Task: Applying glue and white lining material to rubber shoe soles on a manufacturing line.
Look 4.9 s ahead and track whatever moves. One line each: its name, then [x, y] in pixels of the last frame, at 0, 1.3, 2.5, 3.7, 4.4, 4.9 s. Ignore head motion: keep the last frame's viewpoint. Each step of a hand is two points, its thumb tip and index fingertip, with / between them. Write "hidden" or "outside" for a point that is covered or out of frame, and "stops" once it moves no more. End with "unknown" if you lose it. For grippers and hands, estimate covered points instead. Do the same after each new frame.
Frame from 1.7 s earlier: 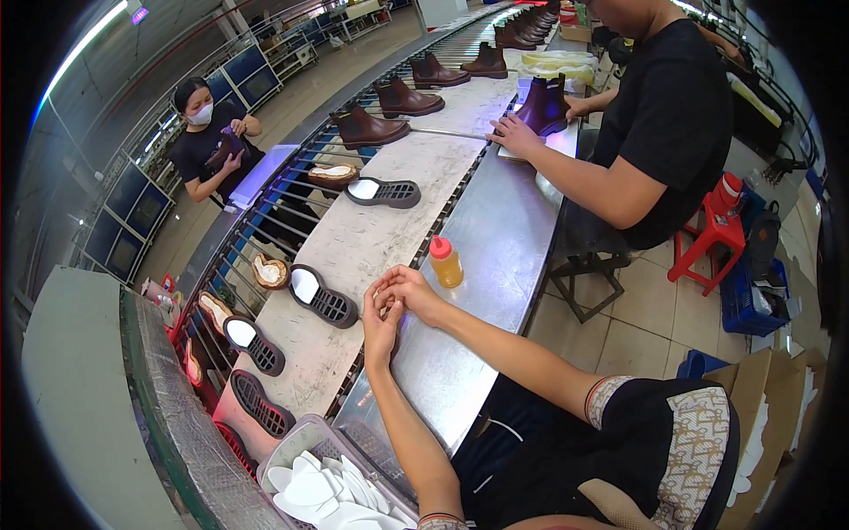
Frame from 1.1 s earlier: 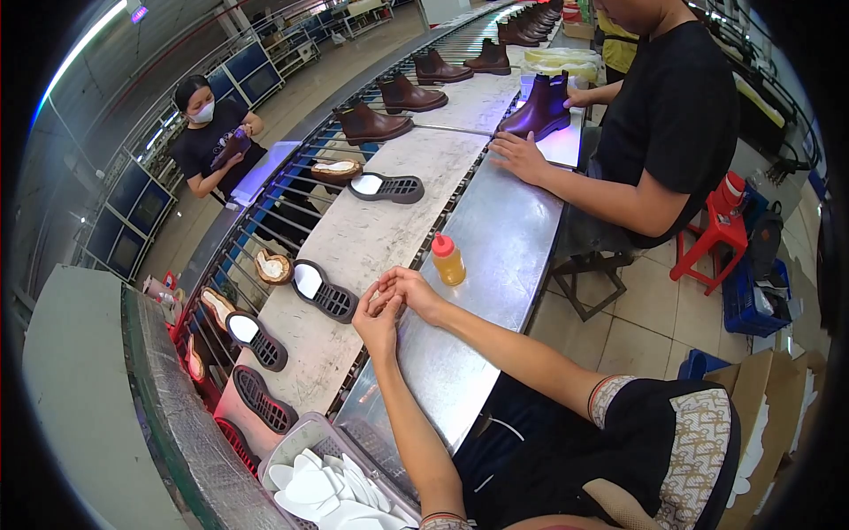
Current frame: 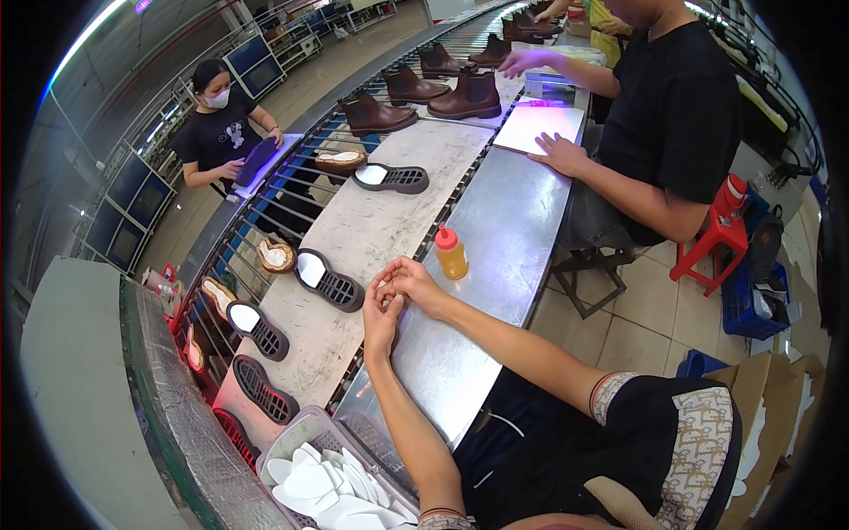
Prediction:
left hand: [404, 296]/[387, 272] [401, 301]/[384, 276] [395, 298]/[379, 279] [390, 302]/[376, 285] [382, 304]/[365, 289] [361, 300]/[362, 291]
right hand: [389, 286]/[385, 273] [386, 291]/[385, 280] [385, 287]/[379, 282] [382, 293]/[374, 286] [379, 294]/[371, 289] [365, 298]/[365, 294]

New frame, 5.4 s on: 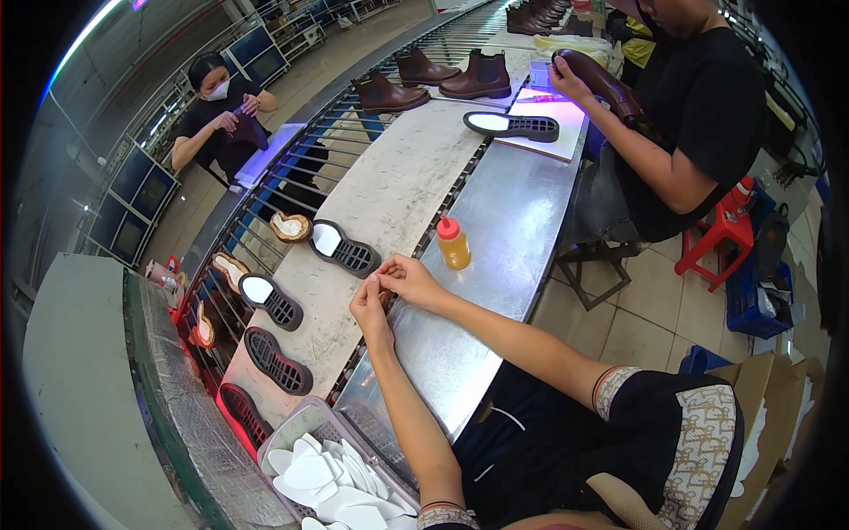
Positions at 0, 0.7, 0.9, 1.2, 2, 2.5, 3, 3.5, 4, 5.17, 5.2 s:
left hand: [370, 277]/[380, 270] [368, 279]/[376, 272] [367, 280]/[373, 273] [363, 281]/[361, 273] [359, 286]/[360, 279] [361, 289]/[359, 280] [361, 289]/[360, 280] [361, 290]/[358, 281] [357, 290]/[355, 281] [325, 312]/[309, 311] [312, 320]/[294, 321]
right hand: [376, 278]/[378, 275] [374, 281]/[377, 280] [374, 282]/[377, 282] [377, 289]/[375, 286] [372, 303]/[377, 301] stops

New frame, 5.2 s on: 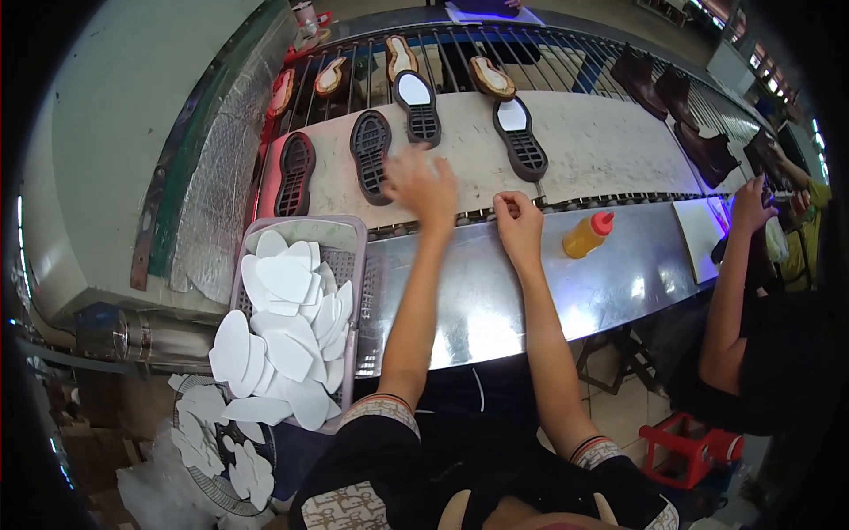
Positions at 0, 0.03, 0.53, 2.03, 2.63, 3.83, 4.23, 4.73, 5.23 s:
black rubber sole: [371, 156] [371, 156] [398, 178] [486, 269] [498, 298] stops
glue bottle with red cap: [586, 235] [586, 235] [586, 235] [586, 235] [586, 235] [596, 232] [610, 232] [614, 285] [564, 328]
white lining piece: [232, 344] [232, 344] [232, 344] [258, 324] [470, 253] [468, 255] [476, 252] [490, 276] [497, 296]
left hand: [442, 167]/[429, 152] [422, 161]/[406, 147] [425, 203]/[415, 189] [263, 351]/[266, 301] [477, 278]/[463, 265] [475, 238]/[464, 233] [486, 249]/[477, 229] [478, 252]/[526, 244] [471, 284]/[517, 269]
right hand: [494, 200]/[495, 200] [494, 199]/[494, 200] [496, 191]/[496, 193] [493, 215]/[491, 206] [561, 244]/[561, 241] [575, 244]/[599, 223] [584, 243]/[601, 234] [619, 303]/[621, 253] [550, 334]/[564, 279]

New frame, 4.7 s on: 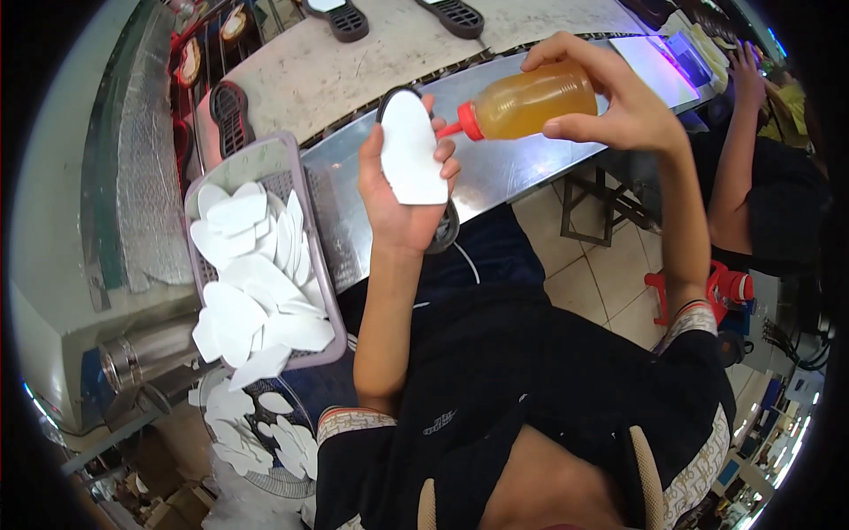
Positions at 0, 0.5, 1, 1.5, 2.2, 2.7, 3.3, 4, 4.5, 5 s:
black rubber sole: [427, 179] [427, 179] [427, 179] [427, 179] [427, 179] [427, 179] [412, 159] [276, 64] [296, 68] [296, 68]
glue bottle with red cap: [528, 103] [469, 157] [530, 38] [536, 80] [532, 89] [544, 104] [543, 111] [552, 117] [550, 125] [540, 104]
white lining piece: [411, 150] [421, 189] [406, 214] [424, 126] [416, 127] [416, 129] [420, 115] [265, 42] [275, 48] [275, 48]
upturned boot upper: [235, 24] [235, 24] [235, 24] [235, 24] [235, 24] [235, 24] [235, 24] [235, 24] [250, 22] [258, 27]
left hand: [375, 126]/[427, 101] [379, 161]/[427, 130] [380, 187]/[363, 136] [413, 109]/[377, 99] [400, 155]/[398, 118] [420, 156]/[415, 127] [437, 159]/[422, 122] [267, 36]/[255, 50] [281, 32]/[242, 28] [285, 135]/[254, 136]
right hand: [549, 126]/[532, 73] [460, 176]/[462, 114] [525, 52]/[512, 52] [504, 91]/[510, 88] [502, 103]/[522, 87] [516, 109]/[535, 100] [514, 116]/[536, 108] [525, 125]/[543, 116] [528, 130]/[542, 123] [518, 108]/[536, 100]

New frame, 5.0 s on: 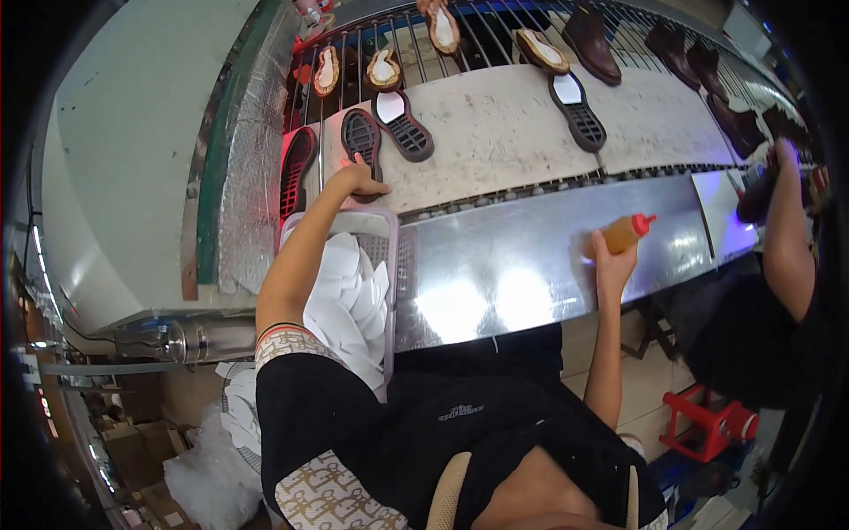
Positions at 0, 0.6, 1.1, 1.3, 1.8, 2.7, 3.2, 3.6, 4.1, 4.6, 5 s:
black rubber sole: [362, 152] [485, 275] [501, 291] stops
glue bottle with red cap: [620, 236] [623, 225] [621, 229] [624, 229] [620, 228] [539, 301] [511, 270] [624, 228] [610, 232] [609, 235] [614, 240]
white lining piece: hidden [301, 329] [301, 329] [309, 333] [486, 249] [463, 286] [474, 314] [468, 313] [504, 246] [502, 245] [507, 251]
left hand: [389, 183]/[358, 170] [501, 326]/[463, 262] [313, 342]/[280, 324] [301, 334]/[278, 314] [470, 230]/[463, 225] [433, 257]/[471, 240] [440, 280]/[484, 268] [434, 281]/[451, 255] [520, 233]/[487, 212] [490, 275]/[487, 227] [516, 314]/[494, 269]
right hand: [600, 234]/[618, 228] [596, 223]/[612, 215] [599, 230]/[612, 226] [599, 231]/[621, 223] [596, 232]/[626, 228] [565, 317]/[539, 282] [539, 291]/[513, 246] [617, 220]/[615, 199] [587, 235]/[605, 220] [586, 236]/[603, 223] [592, 239]/[609, 224]

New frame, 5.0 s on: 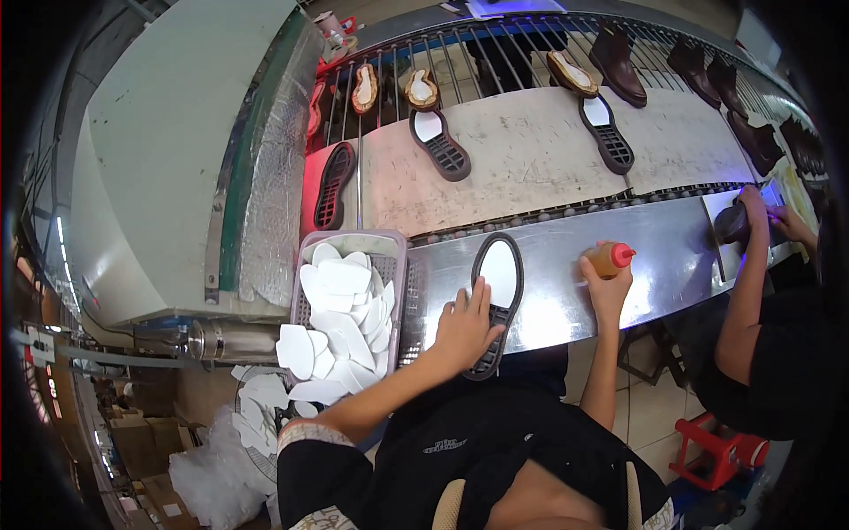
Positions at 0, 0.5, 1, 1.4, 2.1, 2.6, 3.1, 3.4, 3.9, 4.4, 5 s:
black rubber sole: [492, 305] [491, 288] [365, 115] [379, 128] [388, 139] stops
black rubber sole: [334, 185] [334, 185] [334, 185] [334, 185] [368, 178] [489, 290] stops
glue bottle with red cap: [606, 261] [607, 255] [603, 260] [602, 257] [601, 249] [606, 244] [598, 247] [595, 252] [603, 247] [584, 235] [509, 273]
white lining piece: [497, 272] [489, 260] [356, 103] [367, 109] [379, 113] stops
white lining piece: [341, 331] [341, 331] hidden hidden hidden hidden [346, 326] [323, 337] [487, 247] [486, 248] [457, 272]
left hand: [507, 331]/[487, 289] [503, 351]/[482, 302] [396, 135]/[372, 124] [402, 142]/[382, 128] [375, 211]/[368, 202] [387, 327]/[380, 310] [374, 339]/[336, 315] [314, 342]/[302, 331] [477, 236]/[470, 231] [477, 234]/[478, 223] [433, 244]/[484, 249]
right hand: [584, 261]/[602, 245] [582, 257]/[600, 242] [584, 263]/[602, 248] [581, 261]/[599, 247] [580, 254]/[597, 239] [584, 249]/[602, 232] [577, 254]/[593, 238] [575, 258]/[592, 240] [579, 252]/[608, 239] [584, 261]/[595, 226] [544, 288]/[502, 255]

